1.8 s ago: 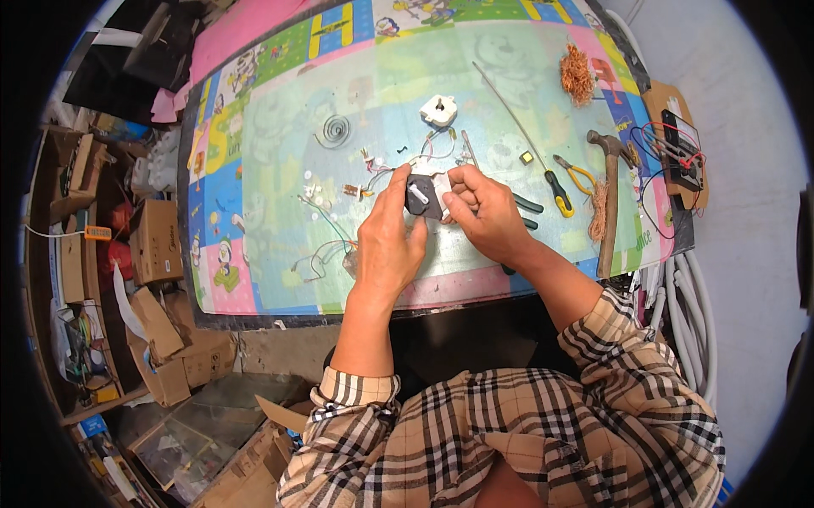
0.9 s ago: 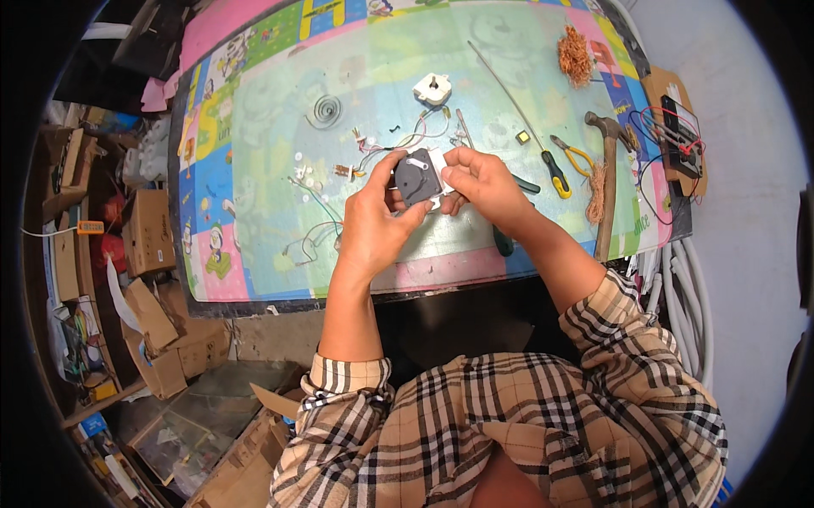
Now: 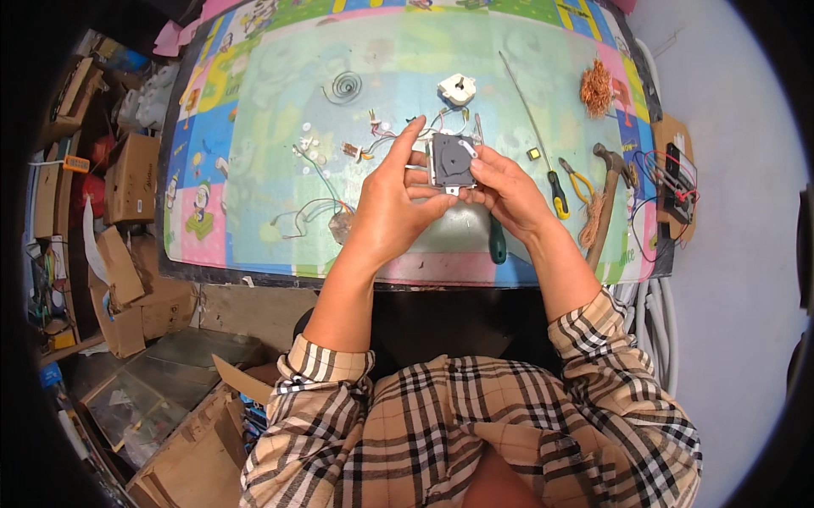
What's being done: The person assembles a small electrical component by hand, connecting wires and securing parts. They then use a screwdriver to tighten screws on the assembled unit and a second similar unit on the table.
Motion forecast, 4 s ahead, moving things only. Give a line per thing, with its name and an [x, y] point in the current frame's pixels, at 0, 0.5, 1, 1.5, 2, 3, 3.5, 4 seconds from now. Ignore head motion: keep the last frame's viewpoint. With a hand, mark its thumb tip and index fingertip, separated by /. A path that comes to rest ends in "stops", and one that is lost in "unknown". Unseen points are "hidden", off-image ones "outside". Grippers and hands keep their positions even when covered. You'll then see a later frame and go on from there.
dark gray plastic timer cover: [453, 161] [461, 163] [458, 164] [459, 168] [467, 167] [441, 168] [428, 171] [437, 178]
white timer body with green label: [448, 169] [439, 165] [437, 167] [453, 143] [447, 172] [436, 174] [432, 186] [427, 189]
left hand: [449, 198]/[426, 129] [451, 194]/[431, 138] [447, 199]/[431, 141] [443, 188]/[434, 139] [441, 191]/[435, 146] [417, 171]/[417, 149] [403, 154]/[437, 148] [411, 156]/[444, 154]
right hand: [472, 160]/[455, 161] [478, 161]/[456, 150] [475, 165]/[460, 153] [479, 170]/[463, 149] [481, 167]/[446, 154] [463, 167]/[445, 159] [451, 181]/[470, 148] [445, 201]/[449, 146]

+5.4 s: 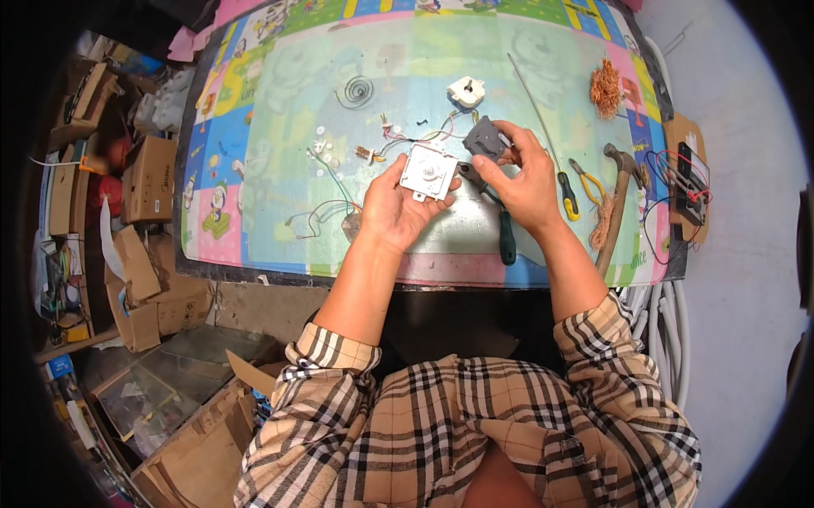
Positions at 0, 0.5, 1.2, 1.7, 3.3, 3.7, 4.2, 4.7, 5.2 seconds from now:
dark gray plastic timer cover: [485, 140] [473, 150] [462, 159] [458, 164] [451, 194] stops
white timer body with green label: [429, 173] [427, 174] [432, 180] [438, 182] [436, 203] [436, 201] [438, 201] [438, 200] [443, 206]
left hand: [402, 155]/[438, 151] [402, 155]/[433, 152] [409, 160]/[439, 160] [416, 163]/[445, 164] [423, 161]/[445, 179] [422, 165]/[447, 180] [425, 160]/[447, 179] [428, 156]/[451, 180] [434, 167]/[452, 172]
right hand: [477, 160]/[495, 126] [467, 176]/[492, 133] [467, 183]/[472, 135] [469, 178]/[467, 144] [469, 208]/[442, 152] [475, 206]/[445, 150] [478, 206]/[447, 152] [476, 207]/[448, 154] [467, 210]/[450, 149]

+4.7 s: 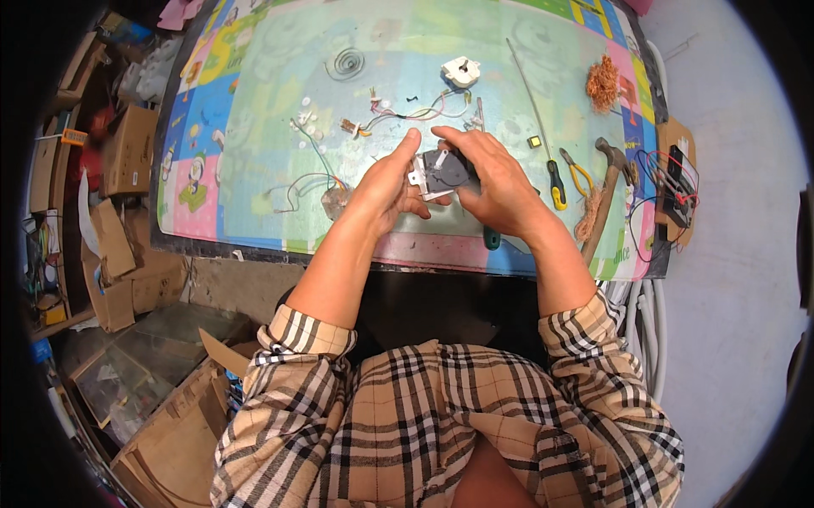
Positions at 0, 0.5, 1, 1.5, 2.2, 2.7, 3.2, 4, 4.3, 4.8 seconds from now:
dark gray plastic timer cover: [445, 170] [444, 168] [438, 163] [432, 166] [440, 162] [439, 164] [436, 160] [442, 151] [445, 149] [438, 152]
white timer body with green label: [425, 178] [431, 184] [428, 180] [423, 184] [430, 179] [444, 145] [436, 140] [421, 160] [422, 157] [411, 157]
left hand: [419, 132]/[440, 159] [424, 144]/[442, 150] [415, 140]/[439, 145] [411, 139]/[433, 143] [411, 136]/[435, 144] [431, 173]/[437, 146] [431, 176]/[435, 142] [431, 179]/[439, 148] [435, 181]/[440, 149] [446, 180]/[439, 150]
right hand: [465, 188]/[440, 131] [455, 190]/[443, 126] [453, 186]/[447, 123] [443, 190]/[442, 118] [451, 188]/[458, 104] [447, 189]/[459, 104] [452, 183]/[467, 122] [453, 180]/[459, 128] [453, 177]/[456, 125] [452, 175]/[450, 129]

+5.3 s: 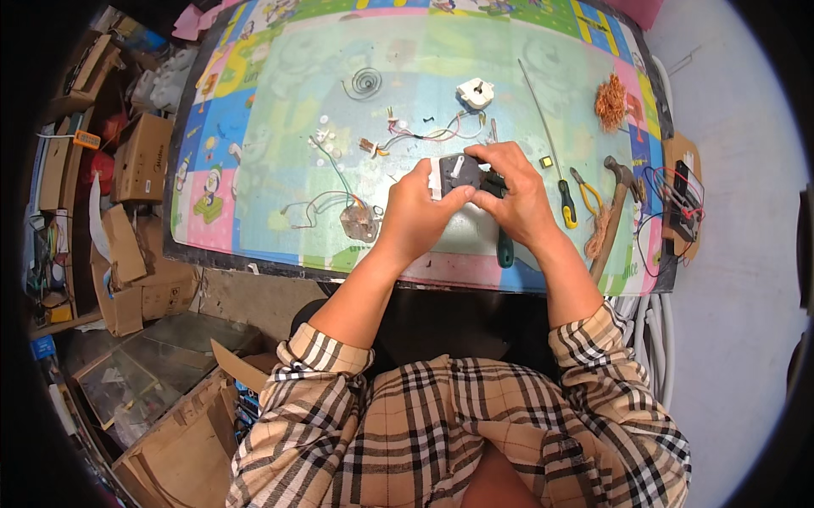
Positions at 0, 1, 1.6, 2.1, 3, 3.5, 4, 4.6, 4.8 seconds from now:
dark gray plastic timer cover: [460, 174] [455, 168] [462, 179] [451, 161] [450, 156] [458, 175] [464, 180] [467, 162] [465, 165]
white timer body with green label: [436, 179] [447, 152] [459, 163] [465, 175] [470, 149] [469, 193] [481, 195] [468, 144] [467, 146]
left hand: [468, 192]/[450, 181] [462, 185]/[449, 147] [470, 200]/[459, 158] [434, 156]/[458, 150] [447, 161]/[448, 142] [453, 166]/[457, 167] [459, 173]/[468, 173] [466, 179]/[453, 144] [466, 182]/[454, 143]
right hand: [474, 194]/[472, 153] [487, 173]/[489, 129] [483, 181]/[476, 153] [490, 150]/[470, 144] [463, 167]/[464, 145] [473, 161]/[468, 172] [477, 160]/[473, 172] [475, 176]/[481, 141] [476, 179]/[481, 143]

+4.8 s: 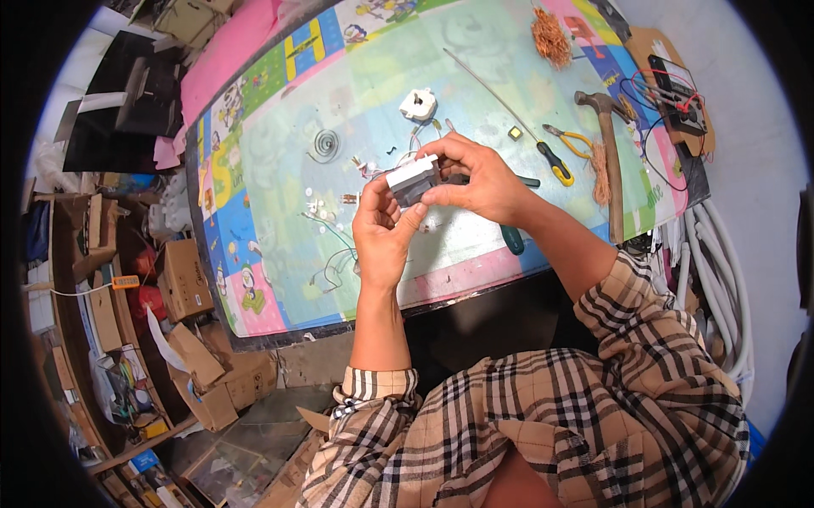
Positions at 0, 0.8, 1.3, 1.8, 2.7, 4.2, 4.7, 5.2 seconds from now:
dark gray plastic timer cover: [416, 189] [424, 178] [408, 190] [400, 189] [405, 192] [422, 194] [423, 195] [352, 201]
white timer body with green label: [410, 171] [427, 195] [429, 187] [415, 187] [416, 176] [412, 203] [418, 202] [361, 197]
left hand: [425, 204]/[400, 174] [421, 204]/[409, 179] [393, 189]/[412, 190] [414, 197]/[404, 184] [427, 199]/[394, 186] [379, 185]/[404, 195] [418, 195]/[421, 200] [350, 200]/[354, 195]
right hand: [428, 199]/[420, 162] [440, 154]/[428, 165] [436, 170]/[427, 176] [426, 193]/[419, 171] [424, 195]/[420, 169] [434, 184]/[430, 179] [436, 189]/[434, 176] [468, 203]/[468, 201]

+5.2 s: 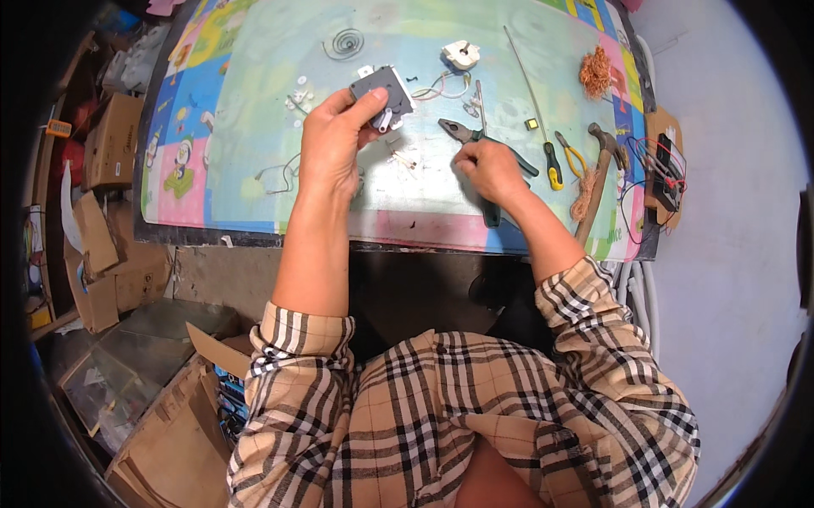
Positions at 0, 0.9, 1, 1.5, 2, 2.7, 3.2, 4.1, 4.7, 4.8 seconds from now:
dark gray plastic timer cover: [380, 95] [371, 95] [365, 97] [371, 106] [392, 116] [407, 126] [409, 129] [370, 98] [364, 105] [365, 105]
white timer body with green label: [393, 95] [370, 106] [363, 107] [365, 101] [384, 99] [402, 108] [404, 114] [377, 92] [349, 95] [349, 95]
long screwdriver with yellow and black handle: [537, 108] [537, 108] [537, 108] [537, 108] [537, 108] [537, 108] [537, 108] [541, 84] [593, 86] [590, 89]
small metal screw: hidden hidden [422, 163] [421, 165] [423, 146] [428, 103] [428, 112] hidden hidden hidden
left hand: [384, 91]/[383, 91] [370, 92]/[371, 91] [368, 94]/[366, 92] [375, 106]/[370, 96] [398, 114]/[387, 100] [415, 133]/[403, 115] [412, 142]/[398, 117] [371, 95]/[360, 90] [369, 114]/[348, 91] [371, 114]/[349, 91]
right hand: [463, 162]/[462, 160] [439, 167]/[442, 164] [430, 167]/[435, 162] [434, 163]/[435, 163] [451, 122]/[453, 125] [433, 110]/[431, 105] [432, 118]/[431, 110] [567, 141]/[580, 137] [728, 173]/[736, 155] [732, 178]/[739, 158]

